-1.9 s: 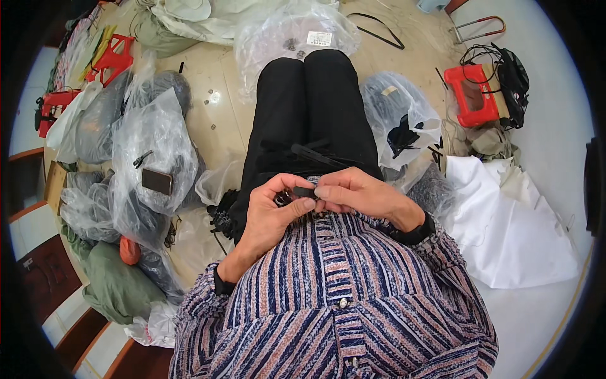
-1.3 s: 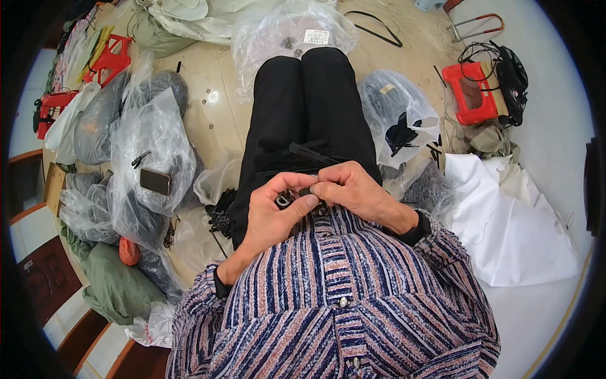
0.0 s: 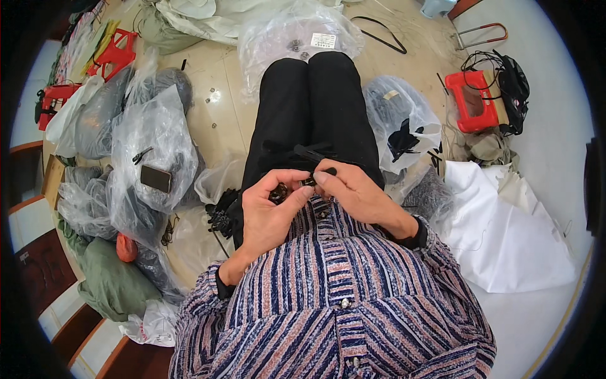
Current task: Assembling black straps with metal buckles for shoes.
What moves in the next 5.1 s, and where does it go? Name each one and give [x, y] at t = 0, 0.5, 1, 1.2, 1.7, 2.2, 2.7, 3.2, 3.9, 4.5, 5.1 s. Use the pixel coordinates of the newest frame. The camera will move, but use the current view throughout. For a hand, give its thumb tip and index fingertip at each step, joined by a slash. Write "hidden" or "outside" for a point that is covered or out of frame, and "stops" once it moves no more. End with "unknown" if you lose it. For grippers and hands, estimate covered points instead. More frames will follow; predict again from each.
black shoe strap with metal buckle: [318, 177] [316, 179] [320, 187] [315, 191] [314, 181] [315, 184] [314, 185] [315, 190] [312, 185] [302, 183] [320, 152]
handful of metal buckles: [278, 193] [282, 192] [289, 195] [291, 195] [285, 191] [285, 193] [286, 196] [284, 194] [283, 190] [275, 191] hidden
left hand: [309, 192]/[305, 176] [304, 185]/[304, 174] [310, 189]/[314, 185] [308, 187]/[312, 188] [303, 179]/[309, 178] [307, 187]/[312, 178] [310, 190]/[310, 180] [308, 193]/[308, 189] [307, 188]/[310, 184] [297, 182]/[301, 171] [265, 162]/[270, 151]
right hand: [317, 179]/[316, 186] [317, 180]/[315, 186] [313, 185]/[321, 190] [315, 180]/[320, 194] [321, 163]/[317, 193] [323, 167]/[315, 191] [320, 174]/[313, 195] [315, 179]/[315, 191] [314, 173]/[320, 192] [316, 174]/[318, 167] [330, 148]/[326, 164]

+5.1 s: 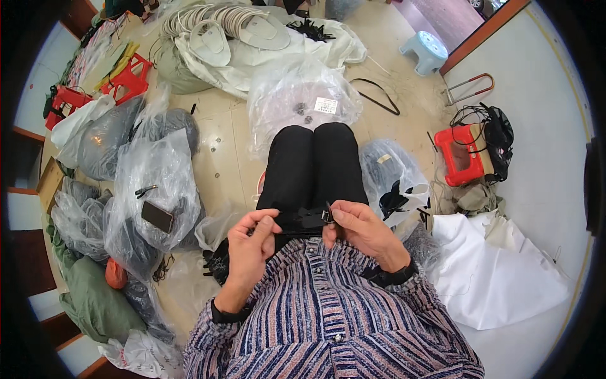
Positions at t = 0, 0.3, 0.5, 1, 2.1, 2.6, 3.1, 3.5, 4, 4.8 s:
black shoe strap with metal buckle: [322, 217] [304, 227] [303, 230] [302, 230] [289, 212] [285, 211] [292, 220] [302, 214] [300, 224] hidden
left hand: [274, 222]/[278, 213] [310, 230]/[311, 213] [300, 231]/[304, 220] [305, 238]/[306, 219] [298, 216]/[293, 205] [302, 219]/[299, 208] [310, 227]/[308, 215] [315, 217]/[321, 202] [300, 208]/[304, 200] [304, 214]/[301, 208]
right hand: [331, 215]/[327, 227] [324, 213]/[318, 228] [317, 219]/[316, 233] [315, 229]/[311, 233] [307, 199]/[307, 204] [304, 211]/[305, 204] [309, 218]/[307, 225] [314, 201]/[322, 212] [312, 213]/[313, 220] [311, 209]/[313, 213]

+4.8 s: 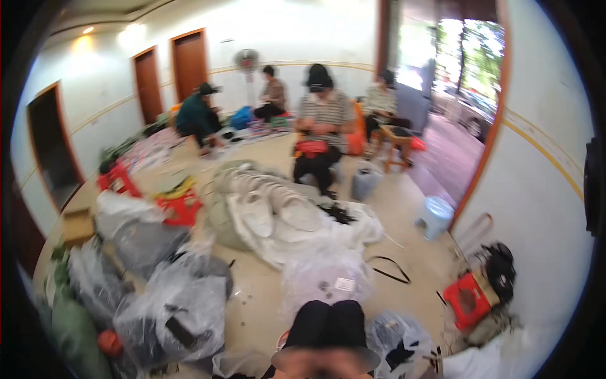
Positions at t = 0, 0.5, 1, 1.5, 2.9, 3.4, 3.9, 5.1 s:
black shoe strap with metal buckle: hidden hidden [343, 339] [320, 324] [328, 325] stops
black shoe strap: hidden hidden hidden hidden [334, 361] [329, 343] [330, 352] [317, 362]
small metal buckle: hidden hidden hidden hidden hidden [303, 346] [309, 350] [323, 366]
handful of metal buckles: hidden hidden [287, 363] outside hidden hidden [298, 361] [301, 364]
left hand: [316, 359]/[315, 356] [312, 359]/[308, 358] [289, 355]/[295, 352] [300, 372]/[310, 374] [306, 364]/[312, 358] [301, 349]/[306, 340] [305, 348]/[311, 345] [321, 367]/[324, 361]
right hand: [322, 357]/[323, 361] [316, 362]/[314, 365] [346, 349]/[348, 345] [326, 329]/[325, 321] [332, 359]/[331, 350] [336, 350]/[333, 346] [334, 357]/[329, 349] [327, 366]/[325, 364]

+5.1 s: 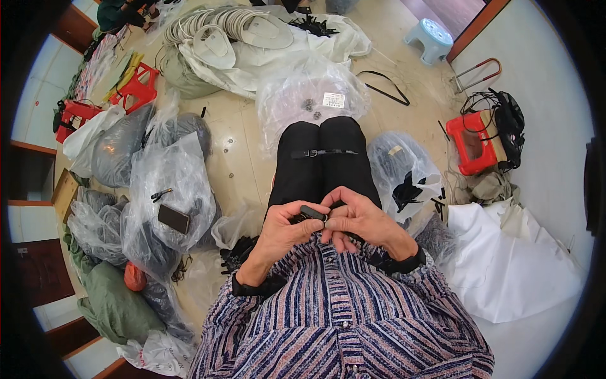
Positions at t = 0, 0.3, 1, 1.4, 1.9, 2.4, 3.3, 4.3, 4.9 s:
black shoe strap: [316, 214] [312, 223] [317, 254] [319, 263] [320, 266] [320, 254] [333, 248] stops
small metal buckle: [325, 219] [323, 226] [326, 256] [328, 263] [328, 260] [328, 256] hidden [332, 249] [332, 249]
handful of metal buckles: [295, 220] [291, 227] [299, 258] [303, 265] [306, 268] [307, 261] [310, 258] stops
left hand: [322, 222]/[325, 210] [317, 231]/[320, 217] [324, 263]/[324, 247] [328, 269]/[328, 256] [331, 272]/[331, 261] [330, 261]/[332, 250] [332, 254]/[329, 244] [326, 249]/[328, 244] [329, 250]/[329, 245]
right hand: [329, 219]/[327, 215] [329, 230]/[330, 238] [333, 257]/[332, 270] [333, 262]/[334, 277] [331, 263]/[334, 279] [334, 250]/[333, 266] [339, 238]/[341, 256] stops

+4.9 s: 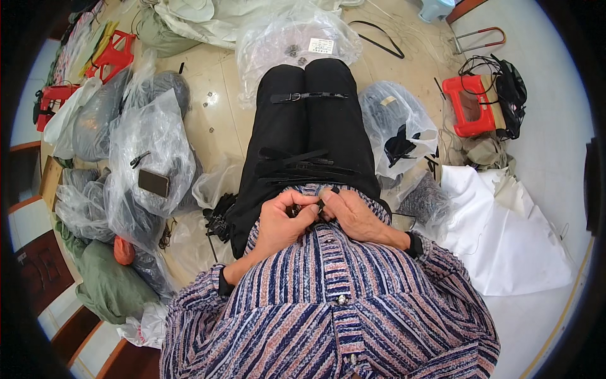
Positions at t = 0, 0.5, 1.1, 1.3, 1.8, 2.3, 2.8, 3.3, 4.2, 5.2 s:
black shoe strap: [322, 203] [323, 205] [327, 211] [329, 213] [335, 217] [326, 225] [323, 213] [314, 223] [307, 183] [291, 175]
small metal buckle: [319, 206] [320, 207] hidden hidden hidden hidden hidden hidden [308, 182] [301, 178]
handful of metal buckles: [294, 210] [293, 206] [297, 210] [299, 216] [303, 220] [304, 222] [302, 216] [296, 218] hidden hidden
left hand: [316, 206]/[316, 201] [316, 209]/[315, 202] [319, 217]/[320, 211] [320, 222]/[323, 213] [326, 222]/[328, 216] [321, 220]/[325, 210] [318, 216]/[321, 207] [315, 214]/[321, 206] [311, 194]/[311, 177] [302, 184]/[300, 169]
right hand: [326, 191]/[328, 216] [325, 193]/[331, 216] [321, 214]/[327, 214] [323, 223]/[330, 219] [331, 217]/[335, 216] [329, 232]/[337, 222] [327, 223]/[331, 216] [324, 226]/[326, 215] [317, 180]/[310, 191] [308, 176]/[305, 183]

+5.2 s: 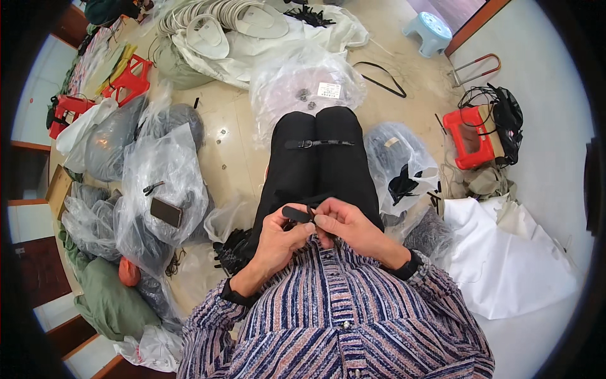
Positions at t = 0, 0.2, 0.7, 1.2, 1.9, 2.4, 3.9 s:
black shoe strap: [303, 216] [301, 216] [308, 222] [311, 224] [318, 219] [318, 218] [318, 153]
small metal buckle: [312, 219] [314, 219] [319, 221] [321, 225] [319, 222] [318, 220] [310, 152]
left hand: [313, 225]/[311, 211] [312, 222]/[309, 210] [317, 227]/[313, 215] [321, 228]/[319, 217] [322, 235]/[321, 211] [312, 222]/[316, 211] [258, 172]/[261, 168]
right hand: [318, 218]/[315, 224] [316, 216]/[312, 206] [325, 211]/[321, 215] [329, 225]/[327, 213] [325, 223]/[333, 222] [328, 220]/[332, 223] [342, 160]/[346, 154]

